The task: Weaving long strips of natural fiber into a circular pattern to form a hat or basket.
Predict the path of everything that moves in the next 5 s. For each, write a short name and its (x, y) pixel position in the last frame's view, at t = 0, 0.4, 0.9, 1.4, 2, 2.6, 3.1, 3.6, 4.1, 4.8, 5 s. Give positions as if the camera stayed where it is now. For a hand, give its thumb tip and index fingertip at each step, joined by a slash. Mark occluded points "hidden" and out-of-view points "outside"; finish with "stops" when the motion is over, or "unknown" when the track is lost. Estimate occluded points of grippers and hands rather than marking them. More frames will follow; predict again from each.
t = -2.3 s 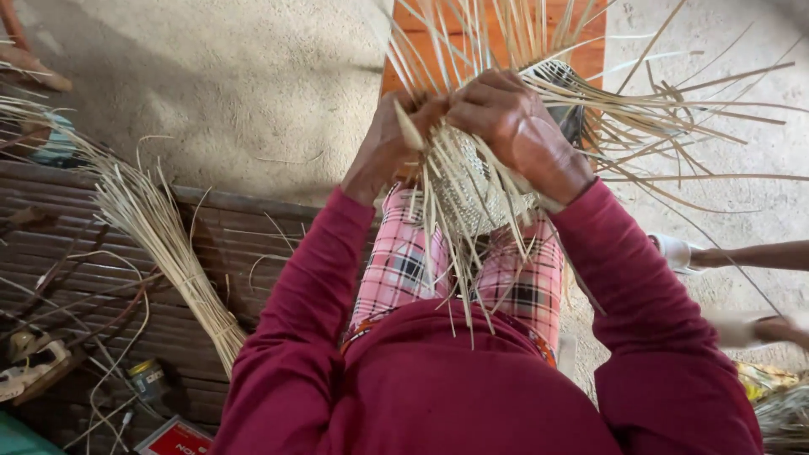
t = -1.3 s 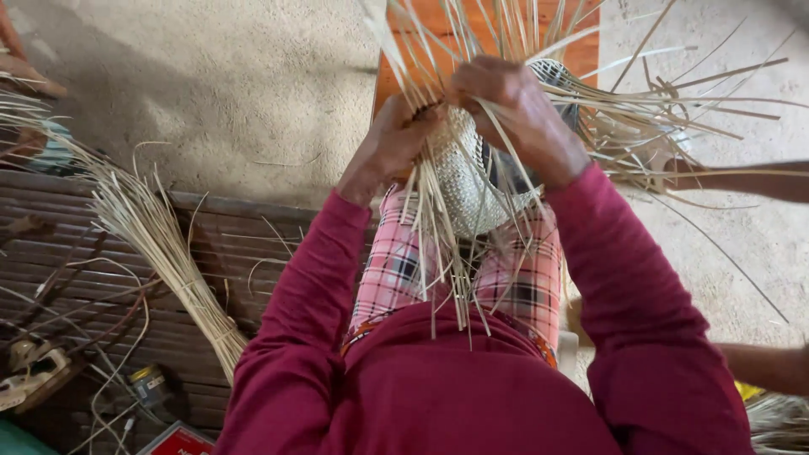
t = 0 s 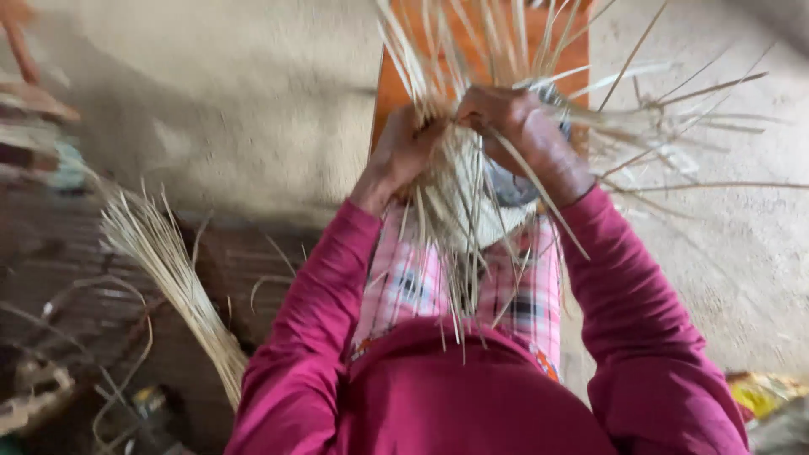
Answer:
partly woven fiber basket: (490, 167) (490, 164) (490, 165) (493, 156) (481, 146) (492, 156) (488, 154) (476, 138) stops
left hand: (444, 123)/(441, 135) (448, 122)/(442, 130) (447, 109)/(437, 124) (435, 108)/(435, 89) (446, 99)/(420, 106) (447, 108)/(424, 108) (434, 118)/(423, 106) (280, 251)/(305, 259) (239, 325)/(248, 328) (298, 324)/(302, 328) (297, 328)/(291, 321)
right hand: (464, 117)/(463, 118) (461, 121)/(470, 115) (461, 131)/(462, 133) (468, 174)/(464, 179) (516, 262)/(508, 250) (493, 276)/(489, 273) (695, 294)/(687, 298) (361, 336)/(323, 329) (380, 349)/(368, 346) (382, 340)/(366, 330) (374, 340)/(369, 333)

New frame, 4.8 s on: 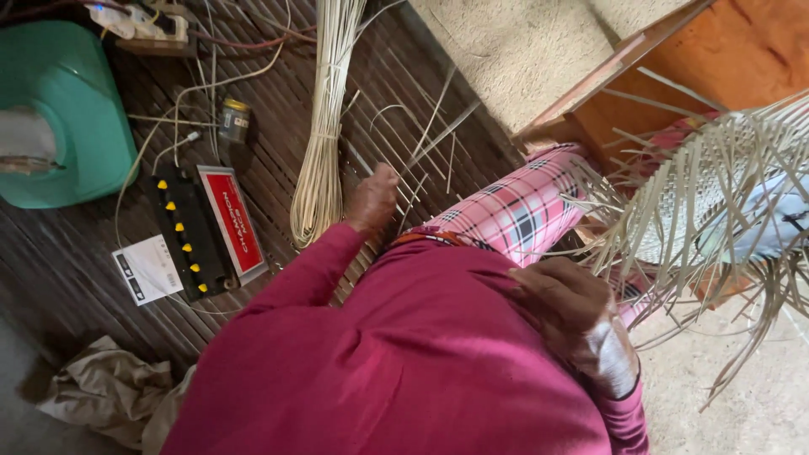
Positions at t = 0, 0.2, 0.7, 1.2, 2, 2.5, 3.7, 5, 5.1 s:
single pale fiber strip: (423, 136) (416, 139) (421, 109) (398, 118) (421, 74) (546, 146) (527, 195) hidden hidden
left hand: (390, 178)/(390, 184) (391, 182)/(392, 171) (394, 171)/(392, 169) (381, 162)/(381, 162) (407, 142)/(407, 126) (497, 186)/(503, 187) (393, 183)/(393, 182) outside/(783, 324) outside
right hand: (511, 292)/(509, 271) (514, 289)/(510, 276) (506, 285)/(500, 277) (504, 284)/(498, 275) (507, 266)/(502, 252) (540, 200)/(535, 203) (473, 231)/(473, 241) outside outside

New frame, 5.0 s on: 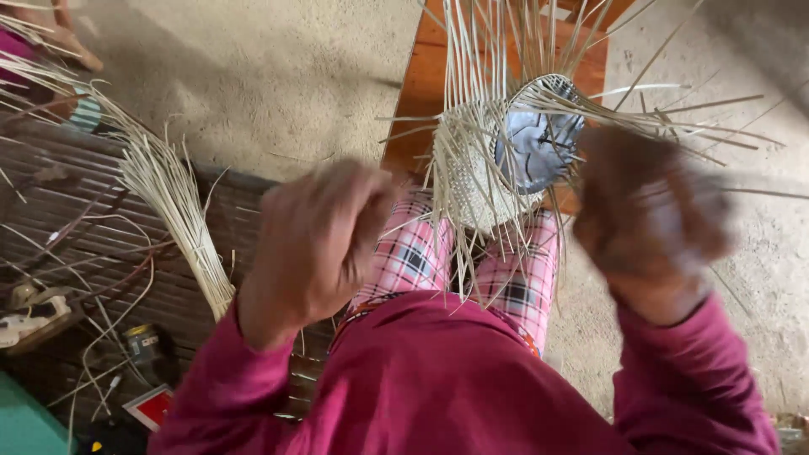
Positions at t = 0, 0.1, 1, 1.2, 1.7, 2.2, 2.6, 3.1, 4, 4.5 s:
single pale fiber strip: hidden hidden hidden hidden (440, 106) (418, 129) (421, 155) (422, 156) (436, 132) (454, 120)
left hand: (389, 190)/(384, 206) (424, 136)/(424, 176) (172, 290)/(124, 283) (249, 153)/(245, 145) (408, 123)/(407, 129) (444, 116)/(435, 121) (430, 132)/(438, 132) (440, 129)/(442, 132) (444, 124)/(439, 130) (443, 109)/(447, 117)
right hand: (605, 145)/(604, 134) (676, 98)/(641, 94) (628, 109)/(621, 104) (639, 114)/(638, 94) (486, 96)/(493, 100) (475, 96)/(481, 105) (476, 95)/(476, 110) (504, 109)/(527, 95) (450, 104)/(452, 112) (456, 103)/(464, 119)

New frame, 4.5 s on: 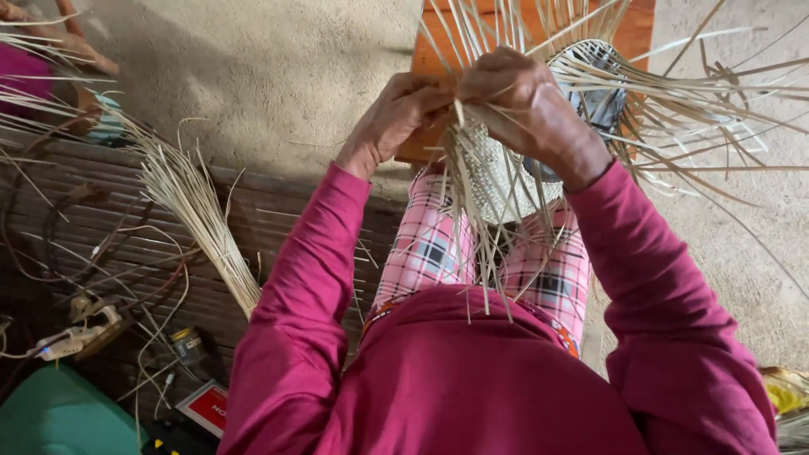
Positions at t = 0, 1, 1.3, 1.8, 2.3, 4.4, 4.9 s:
partly woven fiber basket: (525, 136) (542, 135) (541, 131) (539, 130) (540, 133) (469, 152) (530, 140)
single pale fiber strip: (459, 111) (423, 138) (432, 106) (427, 117) (422, 127) hidden hidden
left hand: (447, 99)/(452, 108) (469, 101)/(453, 112) (461, 92)/(458, 108) (474, 82)/(469, 85) (467, 88)/(444, 104) (328, 156)/(347, 176) (471, 95)/(431, 137)
right hand: (461, 92)/(470, 110) (482, 68)/(479, 78) (477, 76)/(480, 96) (479, 59)/(493, 63) (477, 143)/(478, 127) unknown

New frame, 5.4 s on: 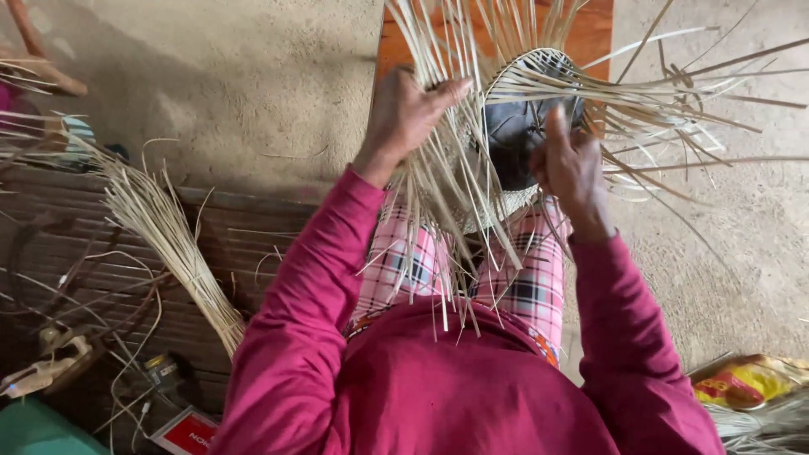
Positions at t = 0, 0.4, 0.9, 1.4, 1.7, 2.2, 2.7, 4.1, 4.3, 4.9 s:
partly woven fiber basket: (496, 142) (505, 150) (527, 145) (533, 143) (535, 141) (529, 135) (535, 137) (504, 139) (488, 146) (478, 146)
left hand: (465, 79)/(436, 113) (469, 116)/(452, 138) (474, 133)/(471, 148) (497, 118)/(496, 111) (505, 121)/(504, 116) (493, 117)/(486, 128) (494, 117)/(494, 113) (472, 107)/(452, 103) (458, 130)/(459, 89) (419, 161)/(419, 170)
right hand: (564, 111)/(537, 169) (566, 126)/(546, 164) (555, 147)/(570, 183) (535, 121)/(538, 143) (551, 113)/(551, 132) (533, 96)/(523, 98) (505, 103)/(503, 105) (397, 179)/(396, 199) (403, 226)/(394, 223) (414, 218)/(387, 219)

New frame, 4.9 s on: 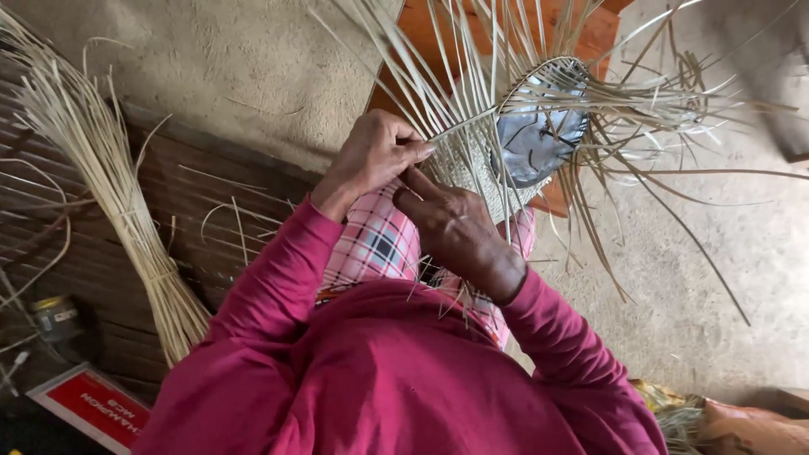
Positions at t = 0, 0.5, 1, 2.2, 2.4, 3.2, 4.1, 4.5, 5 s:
left hand: (429, 147)/(426, 156) (434, 148)/(428, 156) (426, 144)/(418, 157) (435, 146)/(440, 123) (430, 136)/(430, 145) (434, 139)/(439, 135) (440, 135)/(442, 131) (438, 131)/(441, 116) (447, 154)/(447, 121)
right hand: (422, 202)/(393, 196) (467, 147)/(492, 100) (487, 141)/(497, 127) (439, 99)/(442, 119) (443, 123)/(441, 135) (442, 110)/(440, 119) (505, 138)/(456, 96) (436, 94)/(450, 103) (434, 113)/(444, 122)

